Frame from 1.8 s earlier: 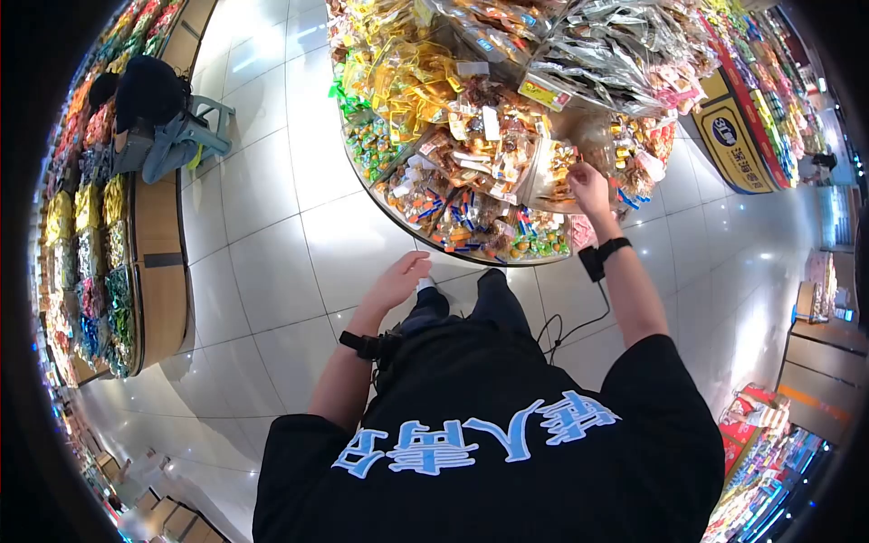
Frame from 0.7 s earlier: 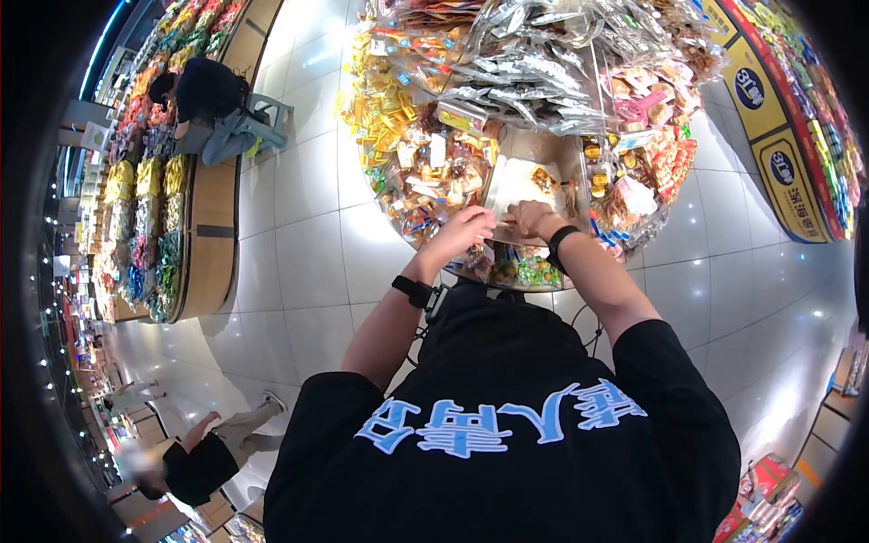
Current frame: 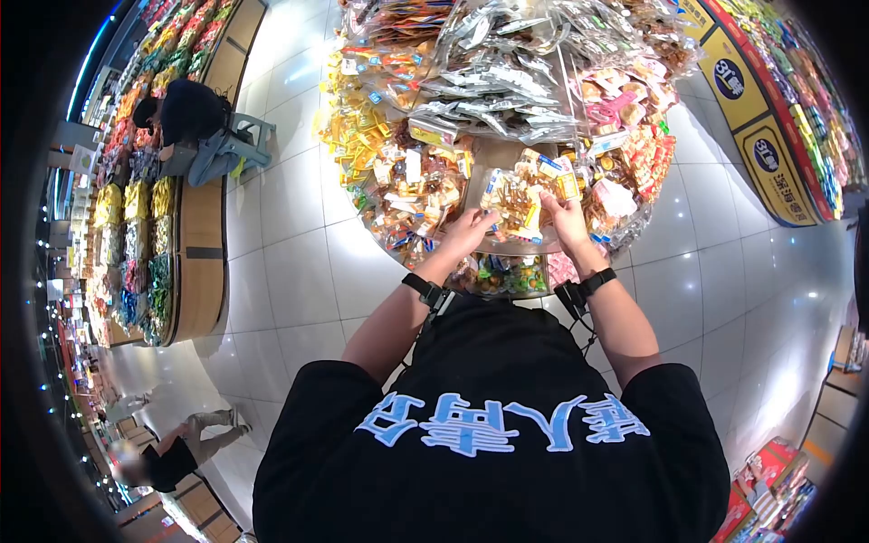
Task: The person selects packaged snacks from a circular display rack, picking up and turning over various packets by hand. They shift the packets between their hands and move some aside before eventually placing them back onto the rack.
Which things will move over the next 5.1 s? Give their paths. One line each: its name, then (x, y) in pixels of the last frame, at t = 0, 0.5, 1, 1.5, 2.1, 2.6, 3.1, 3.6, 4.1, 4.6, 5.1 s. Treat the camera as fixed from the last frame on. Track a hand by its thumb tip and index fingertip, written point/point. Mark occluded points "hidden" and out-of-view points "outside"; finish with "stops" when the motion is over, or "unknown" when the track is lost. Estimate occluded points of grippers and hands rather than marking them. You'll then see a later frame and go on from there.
bunch of yellow-labelled snack packets: (523, 194) (515, 199) (507, 203) (514, 224) (502, 195) (490, 192) (478, 189) (492, 190) (480, 194) (479, 193) (512, 212)
stack of white-topped snack packets with blue-orange ends: hidden hidden hidden hidden hidden (541, 221) (559, 209) (531, 209) (550, 220) (562, 214) (546, 203)
left hand: (490, 212)/(486, 215) (502, 210)/(518, 208) (509, 230)/(509, 204) (488, 222)/(511, 203) (504, 209)/(504, 192) (495, 206)/(489, 189) (480, 205)/(471, 191) (505, 213)/(496, 190) (485, 212)/(480, 194) (485, 217)/(480, 200) (526, 232)/(523, 206)
right hand: (543, 194)/(541, 187) (522, 213)/(526, 198) (533, 219)/(552, 200) (522, 243)/(536, 218) (525, 240)/(534, 227) (538, 236)/(547, 213) (563, 229)/(567, 203) (524, 224)/(534, 202) (550, 231)/(545, 212) (561, 224)/(558, 199) (536, 214)/(545, 198)

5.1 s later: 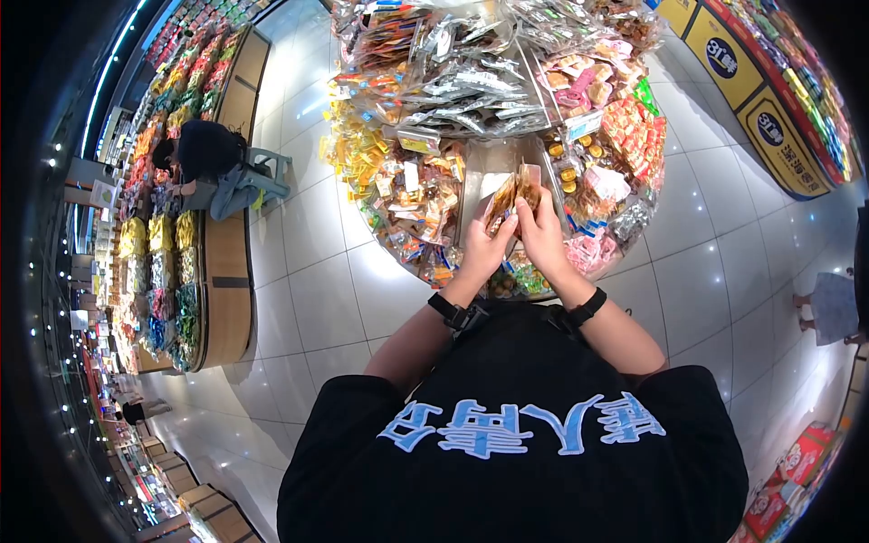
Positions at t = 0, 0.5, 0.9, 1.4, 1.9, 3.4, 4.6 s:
bunch of yellow-labelled snack packets: (498, 204) (476, 202) (503, 228) (475, 194) (469, 189) (462, 181) (469, 188)
stack of white-topped snack packets with blue-orange ends: (528, 190) (533, 202) (537, 242) (577, 192) (526, 204) (568, 177) (543, 202)
left hand: (512, 220)/(508, 196) (487, 213)/(482, 205) (505, 217)/(509, 209) (467, 196)/(467, 188) (478, 196)/(474, 187) (471, 199)/(463, 188) (481, 205)/(476, 186)
right hand: (519, 202)/(528, 187) (544, 207)/(538, 195) (542, 242)/(536, 230) (582, 189)/(575, 181) (522, 212)/(524, 202) (573, 178)/(588, 158) (546, 207)/(539, 194)

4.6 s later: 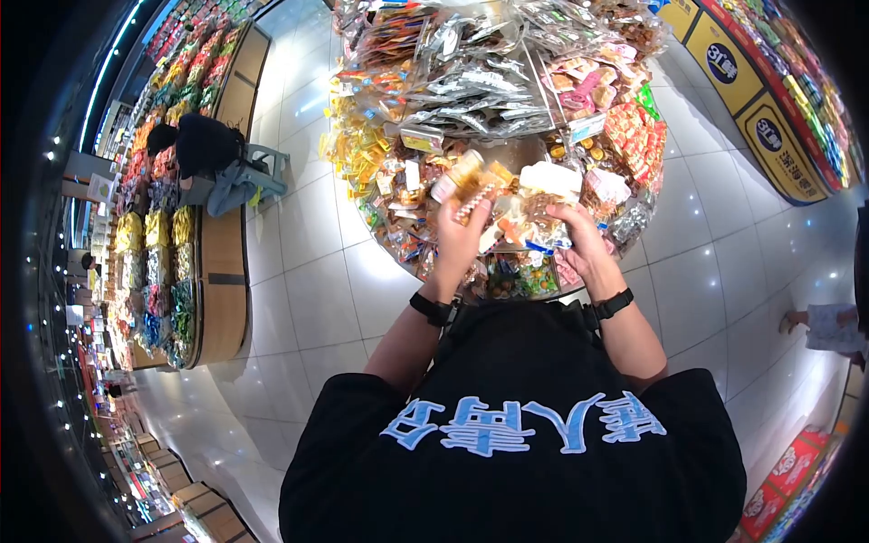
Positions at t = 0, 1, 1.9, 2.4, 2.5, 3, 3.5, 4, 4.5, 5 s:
bunch of yellow-labelled snack packets: (472, 187) (436, 185) (402, 207) (359, 228) (358, 227) (389, 220) (464, 208) (510, 221) (491, 205) (495, 196)
stack of white-topped snack packets with blue-orange ends: (546, 204) (544, 209) (490, 227) (407, 370) (397, 374) (453, 258) (537, 230) (580, 203) (570, 205) (581, 201)
left hand: (484, 205)/(480, 186) (444, 189)/(442, 171) (419, 235)/(416, 212) (365, 246)/(363, 222) (363, 245)/(362, 220) (408, 249)/(406, 220) (471, 232)/(476, 212) (522, 240)/(522, 218) (510, 221)/(502, 199) (502, 205)/(496, 191)
right hand: (549, 208)/(542, 195) (548, 214)/(539, 200) (487, 229)/(488, 210) (410, 392)/(408, 367) (398, 396)/(393, 370) (455, 258)/(457, 241) (542, 228)/(532, 215) (586, 201)/(572, 186) stops

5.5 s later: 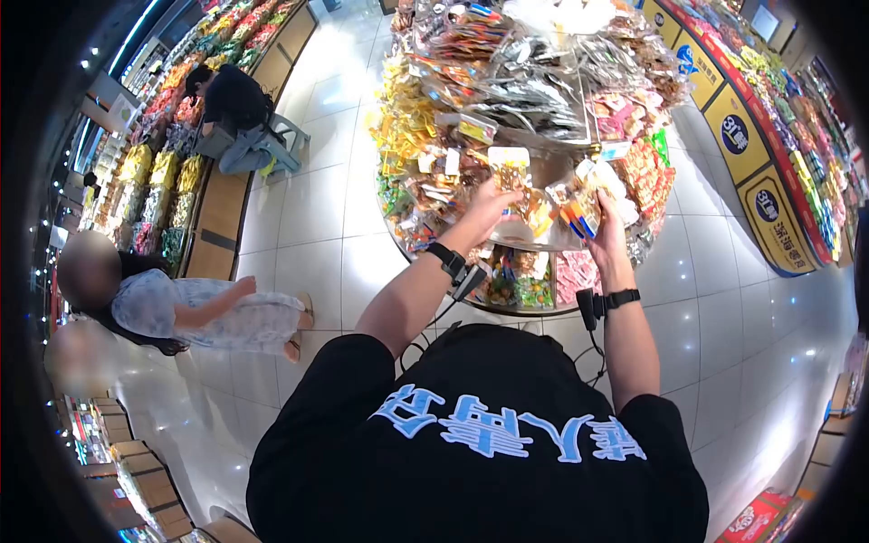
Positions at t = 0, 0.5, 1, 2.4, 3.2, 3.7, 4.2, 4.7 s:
bunch of yellow-labelled snack packets: (516, 183) (507, 195) (513, 195) (658, 233) (600, 220) (599, 261) (598, 305) (542, 242)
stack of white-topped snack packets with blue-orange ends: (589, 197) (578, 222) (565, 228) (675, 303) (643, 322) (664, 365) (644, 368) (600, 296)
left hand: (522, 192)/(519, 178) (514, 208)/(514, 195) (519, 208)/(522, 194) (656, 252)/(663, 240) (581, 221)/(591, 218) (604, 220)/(639, 282) (602, 301)/(605, 296) (527, 245)/(526, 237)
right hand: (602, 191)/(591, 185) (580, 220)/(569, 214) (571, 224)/(563, 216) (685, 304)/(675, 280) (653, 326)/(648, 306) (675, 369)/(673, 345) (657, 371)/(652, 348) (610, 291)/(605, 283)

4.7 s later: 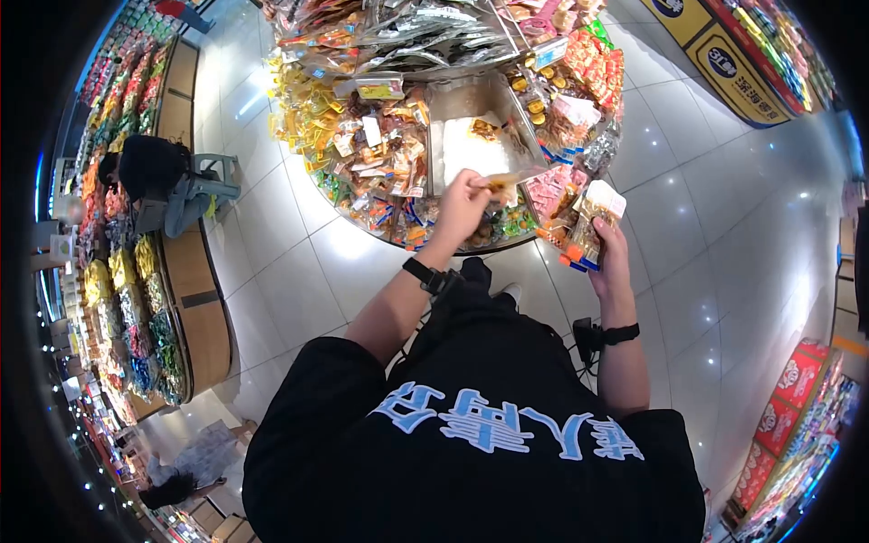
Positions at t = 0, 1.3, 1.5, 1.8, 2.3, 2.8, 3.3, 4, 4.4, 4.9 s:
stack of white-topped snack packets with blue-orange ends: (588, 225) (582, 166) (572, 158) (522, 147) (483, 165) (485, 170) (487, 177) (478, 176) stops
small brown snack packet: (483, 130) (483, 130) (483, 130) (483, 130) (483, 130) (483, 130) (483, 130) (496, 148) (491, 147) (496, 155)
left hand: (487, 192)/(482, 183) (508, 179)/(495, 178) (502, 165)/(494, 165) (505, 149)/(506, 142) (466, 170)/(461, 152) (478, 181)/(470, 155) (480, 170)/(474, 172) (480, 184)/(474, 165) (477, 184)/(471, 165) (442, 253)/(442, 251)
right hand: (599, 218)/(589, 207) (585, 149)/(578, 147) (571, 142)/(566, 140) (519, 138)/(517, 131) (489, 173)/(484, 149) (497, 169)/(488, 151) (495, 168)/(489, 155) (489, 167)/(499, 162) (492, 158)/(493, 152) (510, 225)/(508, 214)

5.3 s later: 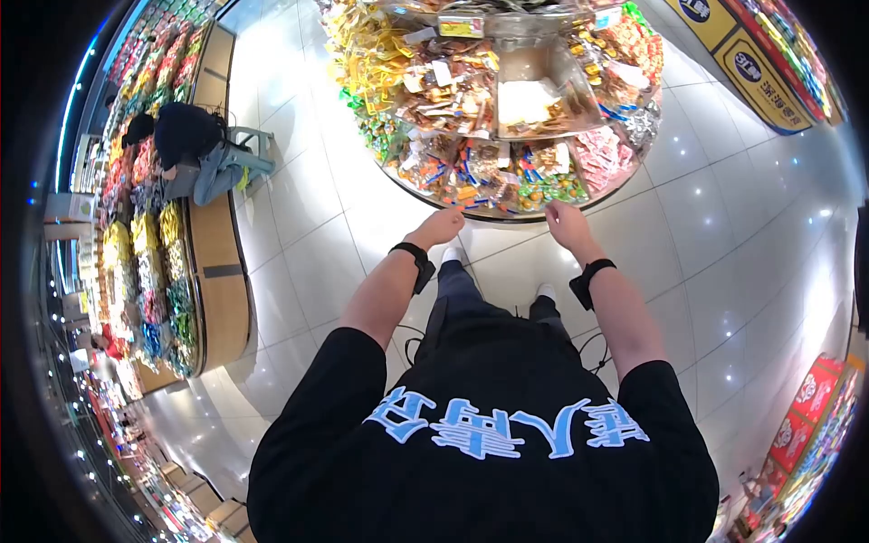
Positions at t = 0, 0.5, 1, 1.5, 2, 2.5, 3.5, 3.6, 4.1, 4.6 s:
handful of clear white-topped snack packets: (486, 166) (486, 166) (472, 166) (488, 182) (484, 177) (498, 175) (549, 99) (549, 101) (551, 113) (551, 102)
left hand: (464, 222)/(461, 221) (393, 226)/(395, 226) (422, 181)/(423, 181) (440, 175)/(441, 178) (458, 166)/(463, 185) (485, 181)/(497, 176) (540, 121)/(538, 101) (542, 118)/(541, 100) (544, 115)/(535, 116) (541, 97)/(536, 105)
right hand: (548, 213)/(549, 209) (480, 167)/(495, 175) (477, 152)/(484, 156) (492, 166)/(494, 168) (484, 176)/(489, 175) (490, 196)/(513, 187) (568, 116)/(562, 98) (571, 116)/(560, 100) (553, 113)/(551, 111) (557, 96)/(558, 97)

